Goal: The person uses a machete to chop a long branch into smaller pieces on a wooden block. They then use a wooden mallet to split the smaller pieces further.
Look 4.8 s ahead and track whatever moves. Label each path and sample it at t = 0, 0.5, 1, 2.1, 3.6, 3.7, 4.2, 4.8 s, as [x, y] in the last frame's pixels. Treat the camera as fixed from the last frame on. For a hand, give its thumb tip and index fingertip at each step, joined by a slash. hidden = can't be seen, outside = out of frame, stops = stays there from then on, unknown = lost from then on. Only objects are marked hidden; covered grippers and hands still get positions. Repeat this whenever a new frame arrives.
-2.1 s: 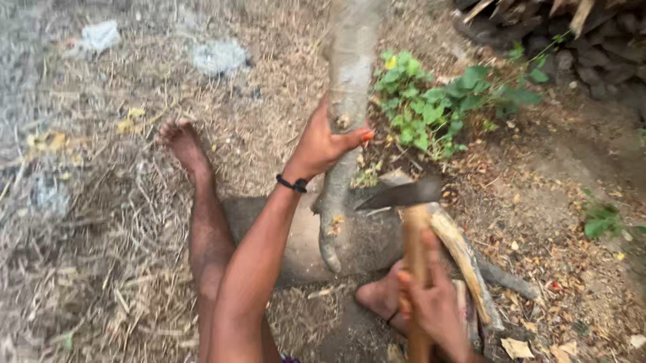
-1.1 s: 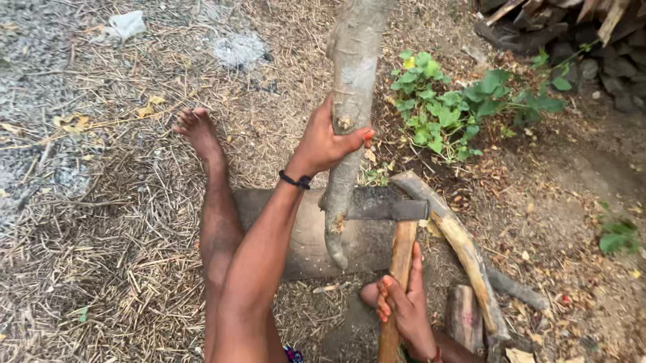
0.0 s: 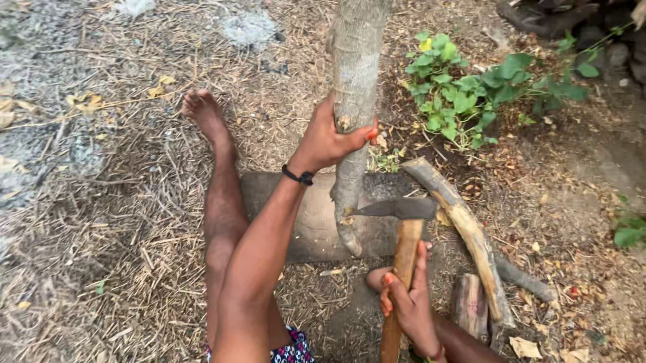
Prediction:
long grey branch: [354, 101] [373, 110] [369, 114] [243, 128] [251, 221] [256, 247] [258, 256] [290, 219]
wooden-handled adze: [405, 262] [529, 262] [411, 257] [416, 300] [464, 302] [436, 300] [390, 287] [383, 297]
left hand: [371, 133]/[366, 98] [390, 139]/[382, 98] [384, 152]/[379, 109] [266, 136]/[270, 128] [224, 226]/[217, 215] [224, 235]/[218, 228] [262, 266]/[252, 262] [269, 228]/[250, 205]
right hand: [390, 276]/[420, 239] [488, 295]/[544, 249] [400, 283]/[415, 240] [406, 299]/[424, 266] [458, 288]/[470, 262] [434, 285]/[442, 260] [383, 261]/[395, 244] [379, 273]/[390, 258]

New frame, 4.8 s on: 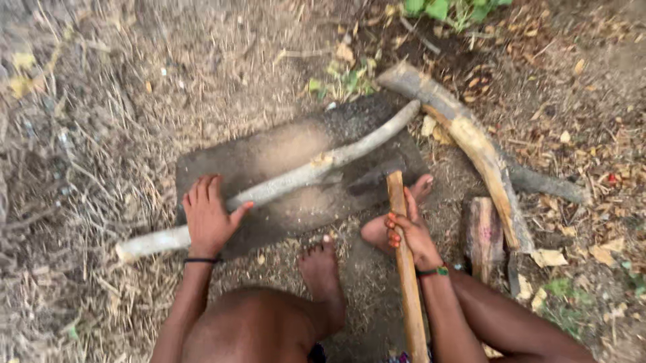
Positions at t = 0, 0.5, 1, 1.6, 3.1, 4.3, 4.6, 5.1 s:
long grey branch: [275, 188] [291, 221] [265, 200] [281, 219] [275, 222] stops
wooden-handled adze: [402, 237] [393, 237] [424, 242] [409, 243] [377, 234] [391, 220] [369, 228] [385, 227]
left hand: [252, 209]/[221, 189] [269, 257]/[258, 238] [262, 246]/[240, 239] [272, 246]/[252, 228] [267, 248]/[249, 233] [264, 246]/[251, 228] [262, 245]/[248, 224] [261, 249]/[246, 228]
right hand: [393, 215]/[404, 188] [390, 209]/[385, 206] [412, 225]/[431, 196] [393, 226]/[412, 192] [364, 222]/[384, 182] [384, 214]/[411, 180] [356, 219]/[368, 186] [381, 211]/[410, 179]

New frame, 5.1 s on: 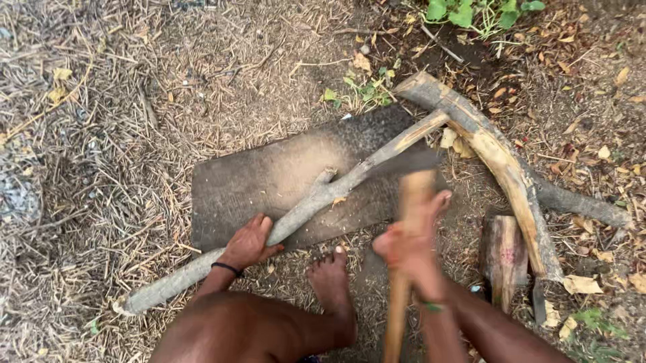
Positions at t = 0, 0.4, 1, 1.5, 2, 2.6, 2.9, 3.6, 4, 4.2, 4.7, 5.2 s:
wooden-handled adze: [409, 237] [394, 242] [403, 236] [378, 259] [437, 230] [465, 233] [386, 249] [415, 242] [388, 249] [387, 247] [434, 237] [404, 247]
right hand: [405, 220]/[439, 187] [378, 232]/[394, 195] [392, 234]/[419, 196] [365, 244]/[377, 205] [418, 223]/[459, 189] [451, 222]/[495, 191] [387, 232]/[410, 196] [391, 230]/[416, 194] [375, 233]/[396, 199] [375, 234]/[398, 199] [414, 232]/[453, 195] [392, 237]/[413, 201]

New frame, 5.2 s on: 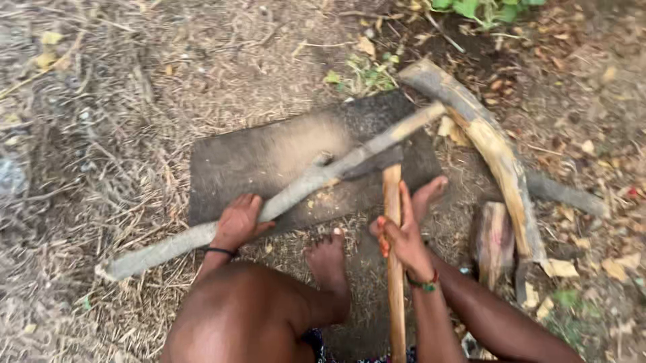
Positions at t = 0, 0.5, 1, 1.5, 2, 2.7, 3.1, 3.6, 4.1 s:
long grey branch: [283, 200] [285, 191] [284, 190] [258, 164] [263, 174] [286, 203] [299, 212] [292, 206] [292, 212]
wooden-handled adze: [394, 232] [409, 242] [404, 243] [402, 245] [403, 243] [407, 248] [405, 244] [410, 246] [474, 214]
left hand: [273, 225]/[259, 206] [272, 222]/[257, 205] [272, 221]/[261, 192] [250, 185]/[235, 163] [250, 193]/[242, 182] [286, 229]/[266, 210] [298, 237]/[285, 226] [279, 237]/[259, 222] [284, 241]/[264, 227]
right hand: [382, 222]/[403, 188] [405, 215]/[413, 195] [402, 214]/[413, 197] [402, 216]/[413, 200] [403, 216]/[399, 219] [402, 218]/[405, 216] [400, 216]/[398, 217] [400, 222]/[410, 206] [461, 197]/[499, 162]

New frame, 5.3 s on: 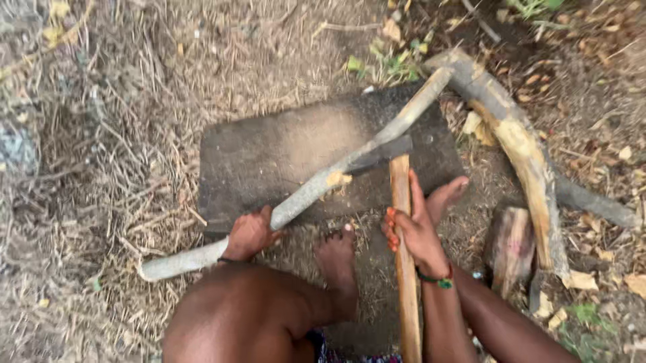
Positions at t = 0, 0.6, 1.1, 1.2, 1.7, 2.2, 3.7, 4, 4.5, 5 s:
long grey branch: [298, 202] [297, 200] [296, 185] [297, 181] [301, 190] [295, 192] [288, 190] [289, 186] [291, 185] [277, 187]
wooden-handled adze: [403, 227] [413, 222] [416, 220] [413, 222] [432, 217] [468, 216] [376, 226] [389, 230] [420, 204] [413, 202]
left hand: [284, 235]/[268, 218] [282, 226]/[270, 210] [285, 205]/[274, 190] [286, 201]/[274, 185] [291, 200]/[283, 188] [296, 207]/[276, 187] [285, 208]/[264, 198] [284, 209]/[265, 199] [285, 205]/[266, 195] [273, 199]/[249, 183]
right hand: [395, 218]/[414, 177] [402, 216]/[424, 178] [405, 210]/[425, 170] [404, 213]/[417, 170] [430, 205]/[470, 150] [453, 208]/[495, 175] [360, 215]/[377, 179] [377, 207]/[389, 182] [438, 158]/[443, 153] [415, 219]/[406, 213]

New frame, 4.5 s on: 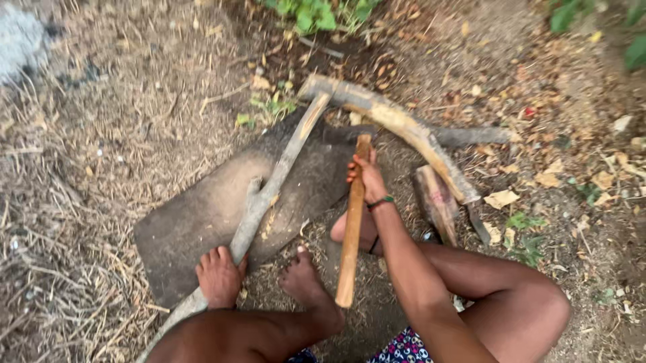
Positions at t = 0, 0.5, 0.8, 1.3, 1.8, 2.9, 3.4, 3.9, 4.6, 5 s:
long grey branch: [243, 237] [231, 242] [225, 227] [237, 247] [226, 258] [253, 237] [251, 274] stops
wooden-handled adze: [355, 202] [340, 203] stops
chisel with dark brown handle: [477, 223] [477, 223] [477, 223] [477, 223] [473, 193] outside [449, 269] [424, 342] [326, 360] [313, 262]
left hand: [247, 257]/[226, 256] [236, 257]/[209, 254] [231, 256]/[204, 250] [231, 268]/[206, 261] [236, 283]/[208, 268] [237, 333]/[221, 327] [156, 338]/[143, 337] [236, 255]/[228, 252] [233, 268]/[228, 267] [248, 248]/[232, 230]
right hand: [357, 158]/[361, 152] [361, 216]/[356, 215] [398, 246]/[394, 222] [473, 199]/[489, 200] [451, 192]/[466, 194] [620, 198]/[628, 195] [419, 212]/[417, 204] [409, 236]/[420, 227] [338, 265]/[344, 262] [321, 244]/[327, 243]

